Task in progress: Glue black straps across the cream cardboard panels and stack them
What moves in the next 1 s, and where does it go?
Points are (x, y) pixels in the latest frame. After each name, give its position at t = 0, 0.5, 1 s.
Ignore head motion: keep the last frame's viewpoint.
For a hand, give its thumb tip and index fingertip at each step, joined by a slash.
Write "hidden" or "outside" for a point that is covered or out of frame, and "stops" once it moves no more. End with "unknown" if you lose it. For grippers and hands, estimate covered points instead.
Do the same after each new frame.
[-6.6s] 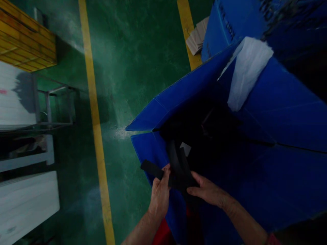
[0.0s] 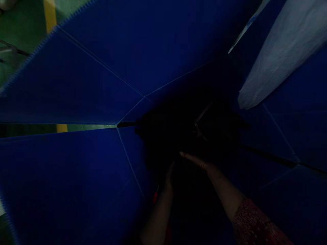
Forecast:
large bundle of black straps: (188, 187) (196, 228) hidden
left hand: (172, 164)/(179, 163) (173, 198)/(188, 198) unknown

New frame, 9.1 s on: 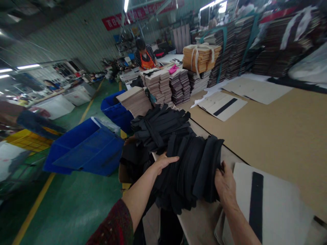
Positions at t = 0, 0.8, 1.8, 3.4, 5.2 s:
large bundle of black straps: (192, 170) (178, 173) (181, 171) stops
small bunch of black straps: hidden hidden (138, 179) (147, 214) (152, 222)
left hand: (179, 158)/(175, 153) (166, 159)/(170, 159) (142, 174)/(149, 167) (145, 208)/(161, 213) (146, 203)/(155, 209)
right hand: (218, 169)/(220, 161) (186, 172)/(189, 162) (182, 172)/(186, 163) (156, 182)/(161, 187) (166, 193)/(162, 191)

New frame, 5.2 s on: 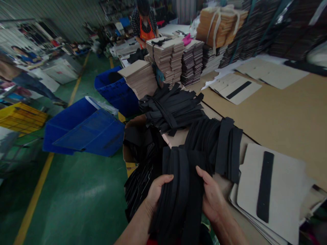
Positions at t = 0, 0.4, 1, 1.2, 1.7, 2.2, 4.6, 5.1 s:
small bunch of black straps: (181, 191) (178, 190) (177, 189) (179, 191) (179, 189) (180, 189) (319, 109) (298, 124)
right hand: (195, 166)/(188, 165) (185, 171)/(187, 165) (179, 176)/(186, 166) (180, 175)/(184, 167) (192, 171)/(184, 173) (184, 176)/(185, 165) unknown

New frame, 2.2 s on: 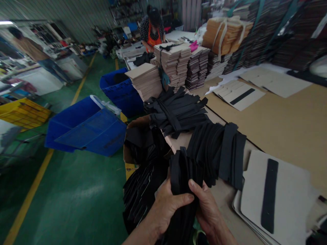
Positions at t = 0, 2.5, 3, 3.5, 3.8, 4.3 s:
small bunch of black straps: (184, 193) (325, 119) (304, 133) (292, 136) stops
small bunch of black straps: hidden hidden hidden (304, 189) (243, 149) (227, 143)
left hand: (194, 196)/(188, 179) (324, 132)/(314, 121) (297, 144)/(302, 129) (206, 162)/(204, 151) (210, 165)/(210, 156) (215, 173)/(222, 159)

